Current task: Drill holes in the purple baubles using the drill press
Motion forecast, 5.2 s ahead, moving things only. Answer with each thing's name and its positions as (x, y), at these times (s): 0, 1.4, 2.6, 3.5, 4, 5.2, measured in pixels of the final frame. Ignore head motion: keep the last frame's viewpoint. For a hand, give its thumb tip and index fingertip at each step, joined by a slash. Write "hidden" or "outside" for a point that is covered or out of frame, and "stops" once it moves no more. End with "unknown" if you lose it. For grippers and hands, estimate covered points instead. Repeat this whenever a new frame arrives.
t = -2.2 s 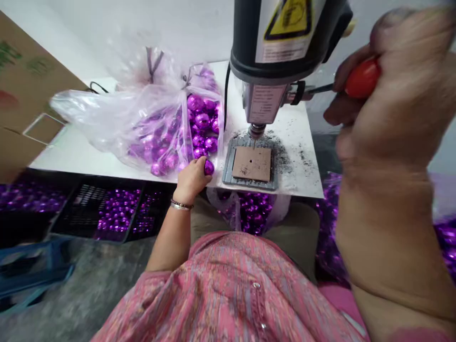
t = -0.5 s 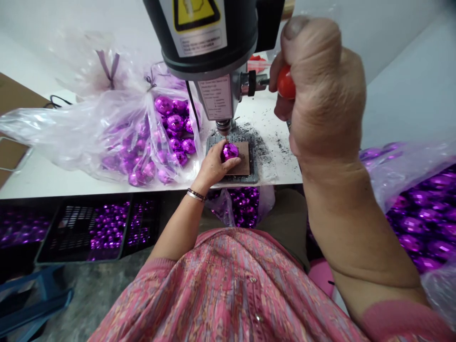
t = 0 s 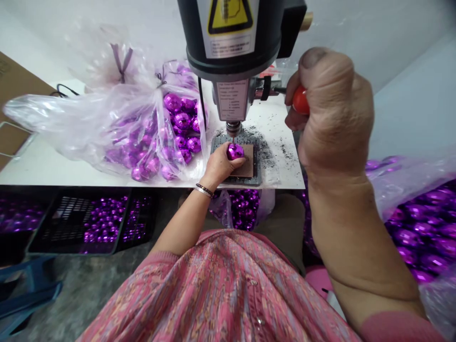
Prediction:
drill press feed lever with red knob: (301, 101) (314, 74) (309, 92) (306, 92) (301, 102) (289, 128)
shiny purple bauble: (235, 152) (234, 163) hidden hidden hidden hidden
shiny purple bauble: (194, 144) (194, 144) (196, 148) (226, 152) (234, 152) (235, 153)
left hand: (244, 160)/(236, 150) (244, 172)/(237, 161) (189, 144)/(194, 137) (234, 156)/(227, 145) (241, 162)/(236, 146) (242, 162)/(236, 147)
right hand: (311, 47)/(294, 98) (338, 6)/(313, 57) (326, 34)/(305, 76) outside/(296, 86) (318, 24)/(295, 100) (300, 97)/(280, 128)

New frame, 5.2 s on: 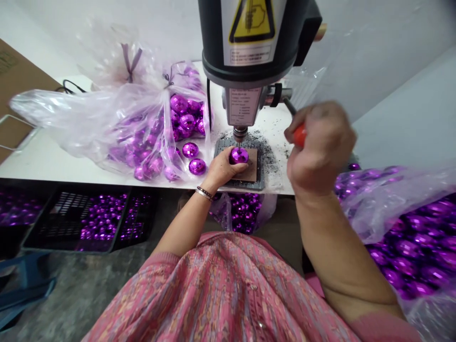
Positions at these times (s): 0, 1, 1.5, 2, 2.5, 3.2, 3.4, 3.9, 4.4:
drill press feed lever with red knob: (299, 136) (329, 92) (322, 98) (321, 97) (321, 102) (290, 139) (288, 143) (326, 87) (331, 85)
shiny purple bauble: (197, 166) (200, 166) (217, 161) (231, 156) (239, 155) (239, 156) (239, 155) (240, 157) (238, 222)
left hand: (246, 165)/(240, 150) (203, 175)/(200, 155) (219, 160)/(219, 153) (238, 157)/(234, 154) (244, 163)/(241, 148) (246, 164)/(242, 154) (246, 164)/(242, 153) (246, 165)/(240, 153) (215, 158)/(213, 150)
right hand: (314, 106)/(289, 135) (346, 33)/(317, 75) (343, 39)/(320, 86) (354, 34)/(311, 92) (367, 4)/(307, 94) (295, 121)/(285, 140) (296, 125)/(281, 140) (359, 28)/(322, 82) (340, 24)/(327, 51)

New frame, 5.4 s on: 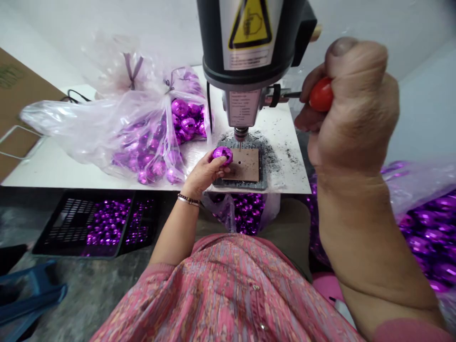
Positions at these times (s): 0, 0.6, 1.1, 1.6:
drill press feed lever with red knob: (321, 95) (319, 98) (302, 125) (291, 139)
shiny purple bauble: (222, 157) (236, 155) (240, 156) (240, 157)
left hand: (228, 156)/(225, 152) (242, 161)/(237, 150) (248, 166)/(241, 156) (247, 165)/(242, 154)
right hand: (336, 37)/(321, 88) (334, 38)/(317, 90) (303, 94)/(301, 123) (295, 123)/(283, 141)

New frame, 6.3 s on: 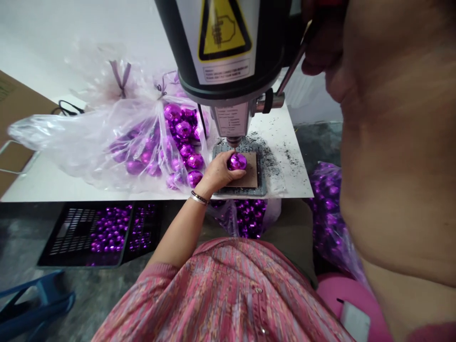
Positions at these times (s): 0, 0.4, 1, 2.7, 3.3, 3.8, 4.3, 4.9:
drill press feed lever with red knob: (319, 8) (323, 90) (298, 144) (332, 75) (320, 84) (326, 91) (307, 116) (294, 152)
shiny purple bauble: (195, 178) (195, 178) (195, 178) (196, 178) (225, 165) (233, 162) (238, 162) (238, 162)
left hand: (242, 172)/(237, 153) (244, 172)/(239, 154) (243, 170)/(238, 153) (202, 184)/(194, 167) (227, 166)/(224, 153) (237, 169)/(233, 153) (242, 172)/(238, 154) (243, 171)/(238, 154)
right hand: outside/(288, 4) (323, 32)/(314, 75) (279, 136)/(283, 153) (346, 8)/(316, 83) unknown

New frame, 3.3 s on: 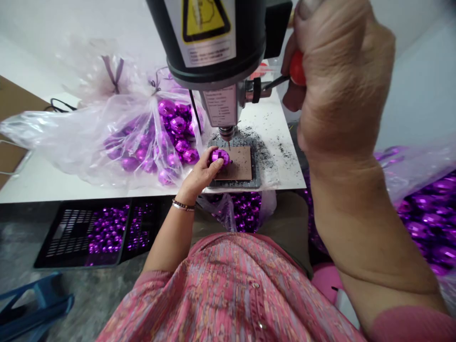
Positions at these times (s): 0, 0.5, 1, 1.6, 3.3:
drill press feed lever with red knob: (298, 68) (299, 71) (289, 100) (279, 137) (313, 55)
shiny purple bauble: (219, 159) (228, 156) (232, 156) (232, 157) hidden
left hand: (221, 160)/(219, 148) (232, 163)/(227, 148) (237, 166)/(232, 149) (237, 165)/(233, 149) (197, 165)/(194, 147)

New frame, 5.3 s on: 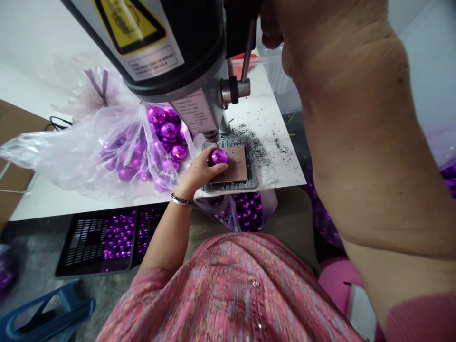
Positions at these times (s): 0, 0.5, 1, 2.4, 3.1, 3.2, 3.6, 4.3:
drill press feed lever with red knob: hidden hidden (265, 51) (258, 135) (273, 71) (276, 42) (287, 37) (279, 48)
shiny purple bauble: (218, 158) (218, 159) (212, 163) (210, 165) (208, 167) (205, 171) (200, 178) hidden
left hand: (225, 166)/(220, 150) (230, 168)/(228, 149) (233, 167)/(228, 152) (234, 166)/(226, 151) (234, 167)/(228, 152) (233, 170)/(226, 151) (233, 174)/(227, 156) (180, 155)/(178, 146)

